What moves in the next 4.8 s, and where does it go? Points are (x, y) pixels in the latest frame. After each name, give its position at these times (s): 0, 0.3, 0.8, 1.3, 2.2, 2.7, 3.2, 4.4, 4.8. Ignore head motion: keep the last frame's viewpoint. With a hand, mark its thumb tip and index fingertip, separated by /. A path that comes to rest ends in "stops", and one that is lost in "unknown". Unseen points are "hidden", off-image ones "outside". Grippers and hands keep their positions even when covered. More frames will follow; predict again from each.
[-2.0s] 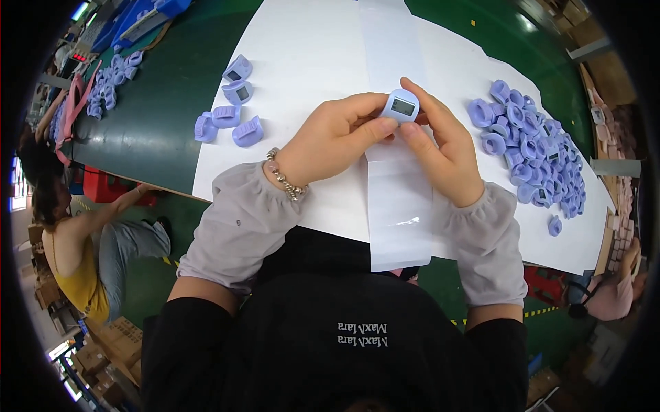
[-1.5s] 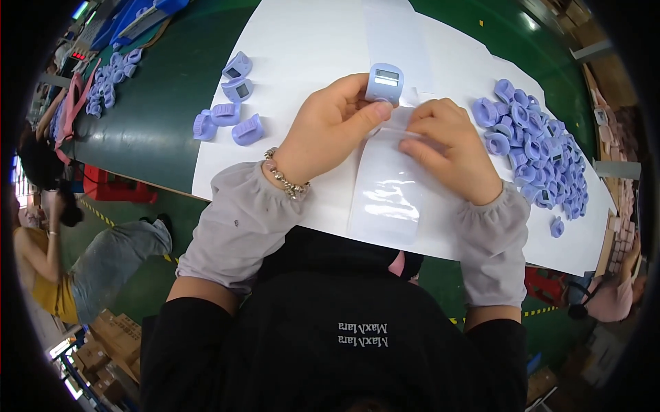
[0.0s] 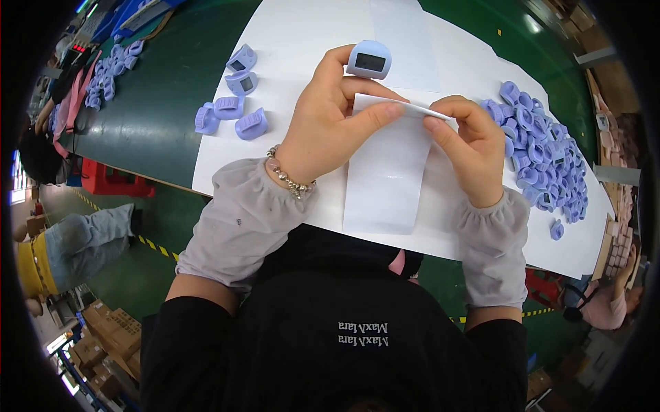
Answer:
lavender finger counter with display: (369, 60) (382, 70) (370, 65) (371, 63) (415, 108) (417, 111) (417, 111) (488, 133) (564, 150)
lavender finger counter with display: (241, 59) (241, 59) (241, 59) (241, 59) (241, 59) (241, 59) (241, 59) (241, 59) (253, 50)
glossy white sheet of protective films: (388, 165) (378, 174) (378, 173) (378, 173) (393, 185) stops
left hand: (397, 112)/(371, 57) (395, 109)/(371, 63) (391, 110)/(370, 68) (390, 112)/(370, 72) (406, 127)/(410, 105) (404, 131)/(410, 109) (406, 132)/(413, 109) (357, 105)/(352, 67) (262, 60)/(248, 44)
right hand: (429, 125)/(430, 114) (422, 127)/(419, 126) (423, 126)/(417, 108) (423, 122)/(425, 110) (426, 129)/(431, 123) (428, 127)/(431, 118) (428, 126)/(433, 119) (480, 142)/(486, 121) (554, 155)/(564, 143)

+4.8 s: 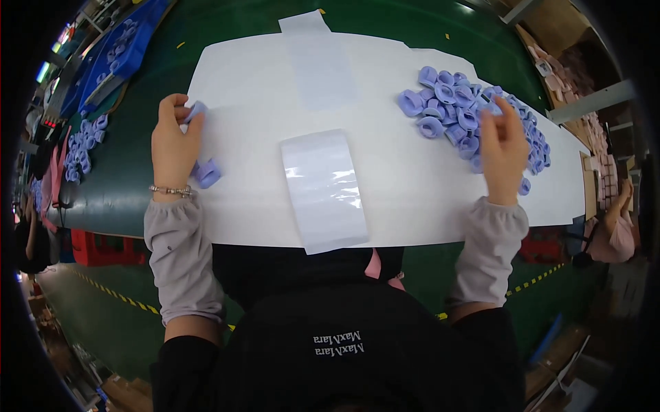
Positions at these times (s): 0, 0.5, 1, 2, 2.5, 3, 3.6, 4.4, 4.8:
lavender finger counter with display: (195, 111) (315, 122) (310, 112) (321, 117) (288, 99) (287, 98) (312, 116) (287, 101) (320, 121)
left hand: (205, 118)/(191, 106) (313, 124)/(308, 111) (312, 128)/(320, 112) (317, 138)/(327, 117) (298, 117)/(305, 103) (313, 128)/(294, 103) (324, 151)/(312, 116) (311, 128)/(297, 108) (324, 139)/(324, 124)
right hand: (484, 115)/(492, 101) (329, 137)/(327, 111) (331, 137)/(324, 112) (332, 138)/(323, 100) (338, 137)/(331, 103) (350, 155)/(341, 139) (346, 155)/(346, 145) (341, 134)/(345, 131) (343, 134)/(342, 127)

